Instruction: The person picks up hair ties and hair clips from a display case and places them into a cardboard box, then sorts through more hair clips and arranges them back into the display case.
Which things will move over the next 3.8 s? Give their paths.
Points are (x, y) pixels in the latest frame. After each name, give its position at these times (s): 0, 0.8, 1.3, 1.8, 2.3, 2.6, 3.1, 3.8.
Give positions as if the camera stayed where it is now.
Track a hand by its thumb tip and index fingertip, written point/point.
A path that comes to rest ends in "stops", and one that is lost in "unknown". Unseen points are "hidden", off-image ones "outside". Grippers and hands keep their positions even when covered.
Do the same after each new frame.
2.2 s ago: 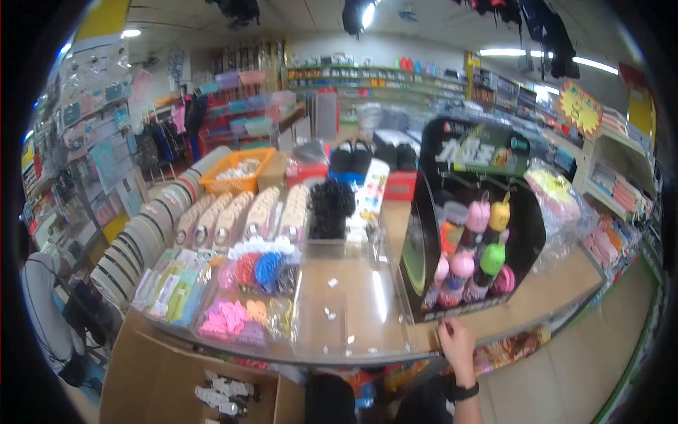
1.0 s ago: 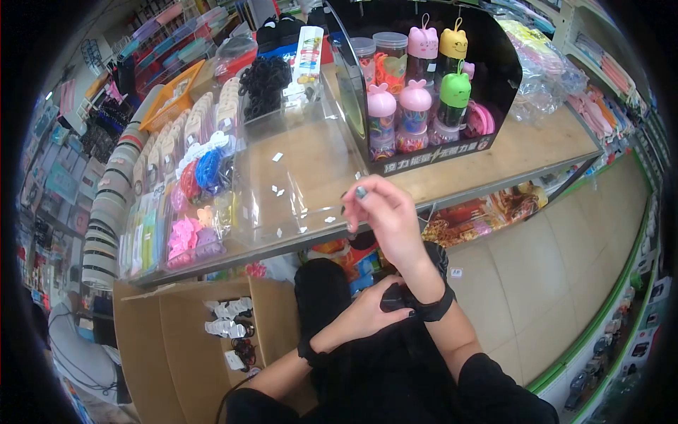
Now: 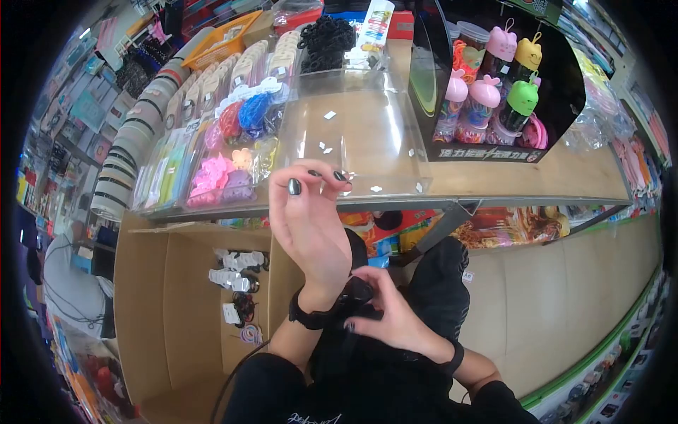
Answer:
pastel pink and blue hair ties: (251, 335) (251, 335) (251, 335) (251, 335) (251, 335) (251, 335) (249, 335) (266, 338)
left hand: (297, 184)/(311, 177) (286, 172)/(302, 164) (405, 251)/(411, 241) (188, 255)/(194, 258) (238, 325)/(235, 326) (253, 331)/(243, 325) (247, 335)/(245, 335) (264, 339)/(262, 335)
right hand: (345, 324)/(355, 270) (329, 331)/(323, 302) (338, 332)/(330, 305) (481, 193)/(475, 178) (468, 182)/(464, 171) stops

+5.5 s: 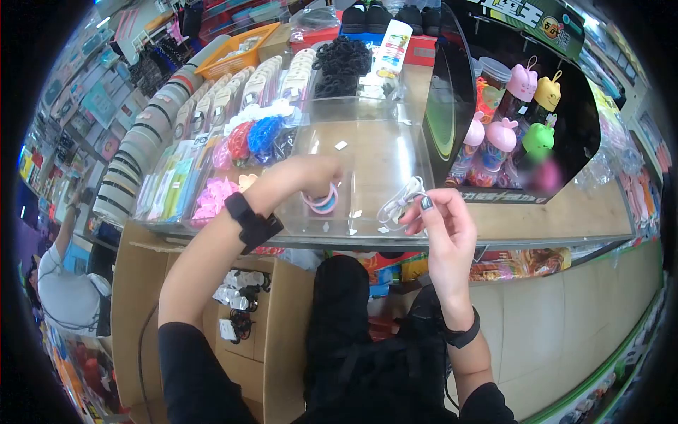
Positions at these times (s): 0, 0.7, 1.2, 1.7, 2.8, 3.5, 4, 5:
thin white hair ties: (402, 204) (407, 208) (409, 208) (403, 211) (407, 216) (322, 183) (314, 193) (307, 205)
left hand: (320, 188)/(329, 183) (307, 185)/(313, 168) (311, 173)/(312, 170) (307, 180)/(320, 170) (314, 189)/(319, 178) (275, 231)/(285, 216) (276, 320)/(285, 313) (208, 327)/(208, 329)
right hand: (424, 203)/(419, 199) (433, 209)/(428, 206) (430, 209)/(424, 206) (415, 212)/(409, 210) (427, 218)/(421, 216) (325, 158)/(320, 153) (324, 169)/(321, 169) (418, 254)/(418, 254)

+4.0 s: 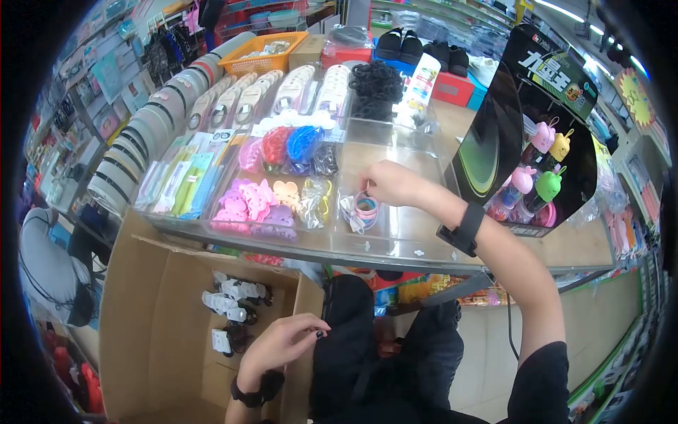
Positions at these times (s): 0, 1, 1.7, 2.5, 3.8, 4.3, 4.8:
white cards of dark hair ties with red beads: (229, 340) (229, 340) (229, 338) (229, 351) (206, 333) (376, 318) (431, 297)
left hand: (317, 337)/(328, 330) (204, 337)/(203, 340) (226, 341)/(219, 333) (224, 350)/(224, 346) (199, 336)/(195, 328) (359, 324)/(355, 308) (421, 298)/(423, 280)
right hand: (372, 190)/(367, 189) (453, 275)/(452, 275) (450, 272)/(447, 272) (449, 278)/(447, 276) (452, 286)/(452, 282) (405, 336)/(411, 300) (438, 294)/(448, 270)

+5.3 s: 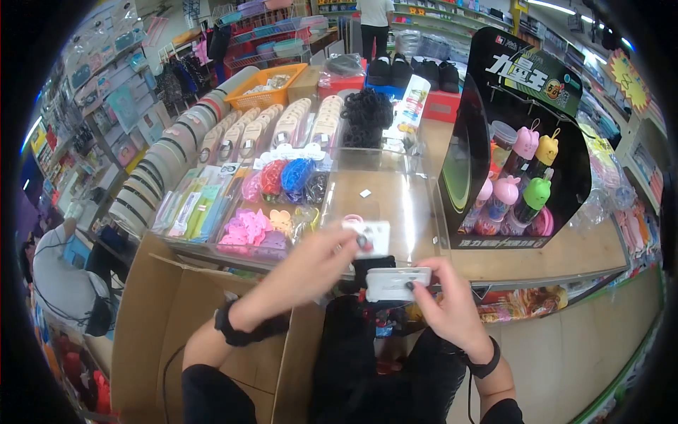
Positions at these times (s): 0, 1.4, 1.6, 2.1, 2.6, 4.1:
white cards of dark hair ties with red beads: (395, 297) (402, 194) (373, 143) (361, 163) (357, 173) (357, 177)
white card of black hair ties: (370, 250) (356, 162) (356, 162) hidden hidden hidden
left hand: (352, 246)/(360, 247) (340, 136)/(340, 136) (347, 122)/(349, 127) (347, 140)/(351, 137) (341, 158)/(342, 152) (342, 163)/(347, 162)
right hand: (413, 286)/(417, 270) (429, 172)/(433, 154) (393, 118)/(396, 105) (373, 148)/(375, 138) (365, 172)/(371, 174) (368, 185)/(374, 181)

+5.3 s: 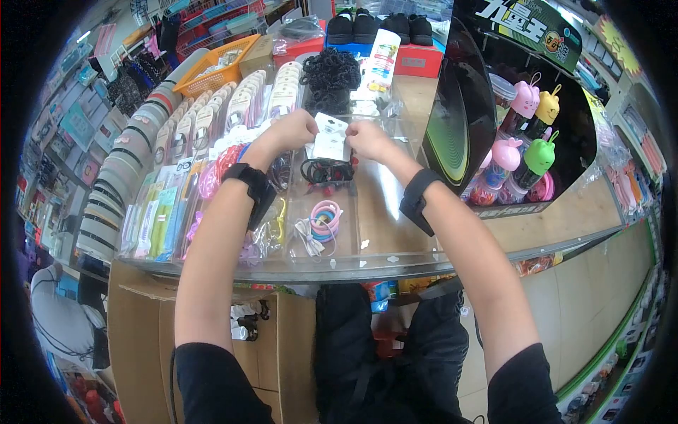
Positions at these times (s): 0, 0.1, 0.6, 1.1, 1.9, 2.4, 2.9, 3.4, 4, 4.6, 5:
bunch of white-tagged dark hair ties: (243, 332) (243, 332) (243, 332) (243, 332) (243, 332) (243, 332) (243, 332) (243, 332) (243, 332) (243, 332) (186, 319)
left hand: (309, 139)/(314, 137) (307, 139)/(313, 137) (313, 139)/(325, 139) (304, 183)/(313, 181) (310, 188)/(328, 174) (305, 183)/(328, 166) (309, 180)/(330, 167) (247, 347)/(293, 317) (230, 352)/(233, 345) (243, 331)/(235, 333) (234, 324)/(209, 323)
right hand: (348, 137)/(346, 137) (349, 137)/(346, 140) (348, 135)/(346, 143) (335, 140)/(341, 147) (342, 140)/(344, 145) (338, 131)/(344, 123) (336, 123)/(340, 122) outside (514, 399)/(511, 384) (500, 241)/(498, 226) (498, 242)/(497, 224)

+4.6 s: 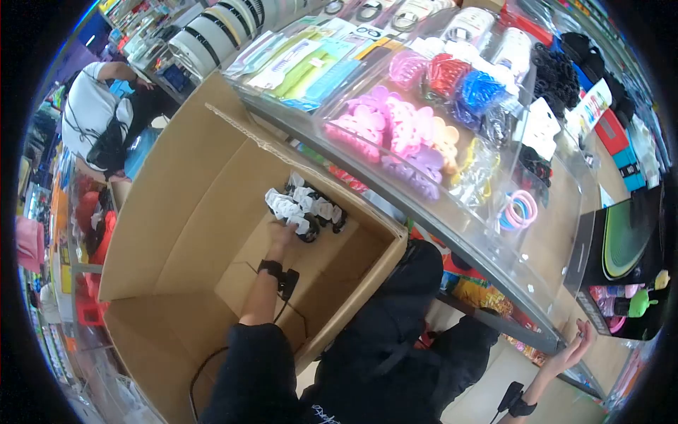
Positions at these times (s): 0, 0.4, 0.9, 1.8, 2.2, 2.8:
bunch of white-tagged dark hair ties: (290, 213) (290, 209) (296, 210) (269, 231) (286, 264) (599, 310)
left hand: (298, 226)/(286, 221) (296, 215)/(270, 198) (302, 215)/(284, 198) (271, 228)/(264, 222) (273, 261)/(277, 218) (577, 317)/(589, 270)
right hand: (580, 336)/(586, 323) (580, 336)/(587, 321) (580, 336)/(584, 322) (578, 340)/(587, 326) (573, 389)/(583, 370) (577, 339)/(604, 293)

